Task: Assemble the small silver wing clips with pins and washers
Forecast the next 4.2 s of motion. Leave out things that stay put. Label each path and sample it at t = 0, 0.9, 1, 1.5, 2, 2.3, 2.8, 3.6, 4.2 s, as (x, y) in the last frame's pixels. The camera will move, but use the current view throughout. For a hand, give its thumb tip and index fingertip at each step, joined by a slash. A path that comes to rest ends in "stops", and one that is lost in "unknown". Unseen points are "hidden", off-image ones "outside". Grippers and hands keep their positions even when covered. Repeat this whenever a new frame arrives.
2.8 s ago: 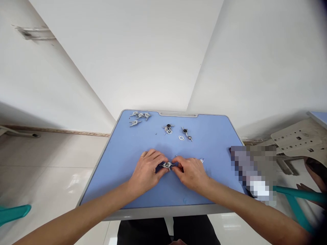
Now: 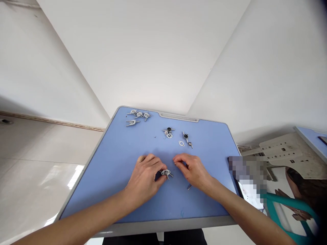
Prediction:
tiny silver screw: (175, 162) (168, 171) (167, 171) (166, 170) (167, 171) (168, 171) (164, 189) (171, 174) (169, 171)
right hand: (176, 162)/(173, 165) (168, 171)/(168, 174) (168, 171)/(168, 173) (172, 169)/(166, 171) (171, 169)/(167, 175) (174, 169)/(168, 174) (173, 191)/(168, 192) (176, 173)/(173, 176) (173, 169)/(172, 174)

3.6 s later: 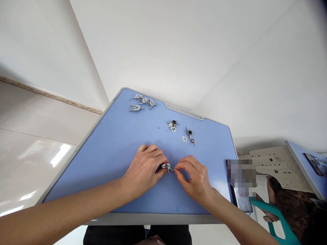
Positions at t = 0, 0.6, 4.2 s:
small clear-handled screwdriver: (191, 181) (191, 181) (218, 187)
right hand: (178, 169)/(175, 172) (174, 165)/(173, 169) (215, 186)/(207, 181)

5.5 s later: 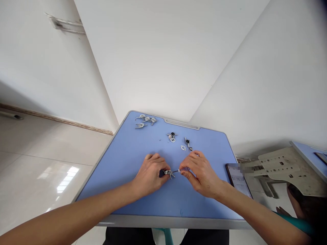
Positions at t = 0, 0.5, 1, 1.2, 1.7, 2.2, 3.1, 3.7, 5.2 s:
small clear-handled screwdriver: (182, 170) (184, 170) (179, 168) (179, 167) (179, 169) (180, 169) (181, 169) (186, 162) (176, 169)
left hand: (168, 174)/(170, 175) (169, 174)/(169, 175) (166, 173)/(168, 174) (167, 174)/(168, 174) (167, 174)/(167, 175) (167, 174)/(168, 174) (167, 174)/(169, 174) (168, 175)/(168, 175) (163, 178)/(167, 169)
right hand: (182, 169)/(181, 172) (180, 169)/(183, 170) (184, 171)/(182, 168) (177, 167)/(186, 165) (176, 172)/(181, 166) (179, 169)/(185, 167) (179, 171)/(182, 167) (185, 162)/(190, 163) (161, 142)/(159, 144)

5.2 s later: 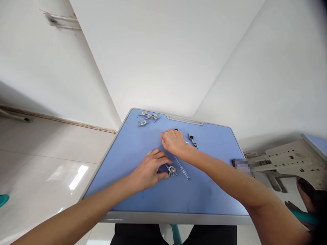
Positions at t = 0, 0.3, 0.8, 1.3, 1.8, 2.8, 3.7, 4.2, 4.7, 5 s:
tiny silver screw: (162, 138) (167, 144) (171, 165) (168, 167) (173, 164) (163, 166) (188, 173) (185, 175) (181, 171) (176, 165)
left hand: (168, 175)/(172, 166) (170, 171)/(173, 167) (166, 168)/(170, 169) (165, 169)/(167, 168) (169, 170)/(169, 168) (167, 166)/(167, 170) (162, 182)/(165, 181) (165, 177)/(172, 159) (168, 176)/(167, 171) (170, 172)/(170, 171)
right hand: (164, 139)/(163, 141) (170, 147)/(165, 148) (175, 166)/(170, 169) (174, 165)/(170, 169) (176, 165)/(173, 167) (173, 168)/(169, 159) (191, 174)/(190, 166) (187, 177)/(185, 171) (183, 177)/(181, 170) (179, 171)/(177, 166)

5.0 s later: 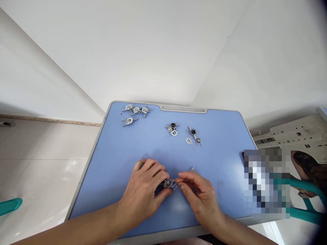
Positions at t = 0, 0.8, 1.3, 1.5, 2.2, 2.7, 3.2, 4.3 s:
small clear-handled screwdriver: (181, 180) (181, 180) (181, 180) (181, 180) (181, 180) (181, 180) (181, 180) (192, 187)
tiny silver screw: (176, 180) (174, 179) (170, 179) (171, 178) (170, 180) (170, 180) (169, 183) hidden
right hand: (182, 183)/(178, 177) (179, 179)/(176, 173) (178, 179)/(171, 174) (176, 177)/(170, 175) (177, 177)/(171, 176) (176, 180)/(170, 185) (176, 194)/(171, 192) (203, 190)/(187, 188)

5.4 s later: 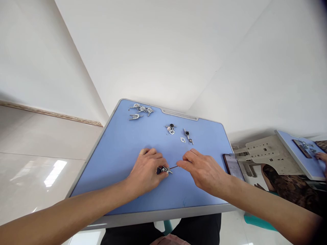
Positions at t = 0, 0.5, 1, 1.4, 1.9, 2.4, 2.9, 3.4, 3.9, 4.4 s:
silver wing clip with black center: (164, 169) (164, 170) (165, 169) (165, 169) (165, 169) (165, 170) (164, 169) (163, 166) (149, 121) (150, 123)
small clear-handled screwdriver: (181, 165) (178, 169) (177, 166) (178, 166) (179, 165) (179, 165) (179, 164) (184, 164) (214, 139) (214, 139)
left hand: (165, 171)/(168, 171) (165, 171)/(167, 170) (166, 170)/(167, 170) (166, 171)/(166, 171) (166, 171)/(167, 170) (166, 172)/(168, 170) (167, 171)/(168, 170) (164, 168)/(165, 166) (148, 125)/(155, 119) (157, 124)/(158, 122)
right hand: (193, 163)/(180, 167) (189, 175)/(185, 176) (176, 166)/(183, 163) (177, 166)/(182, 161) (177, 169)/(179, 163) (177, 169)/(184, 163) (179, 168)/(183, 164) (190, 153)/(196, 164) (229, 140)/(218, 147) (231, 143)/(221, 148)

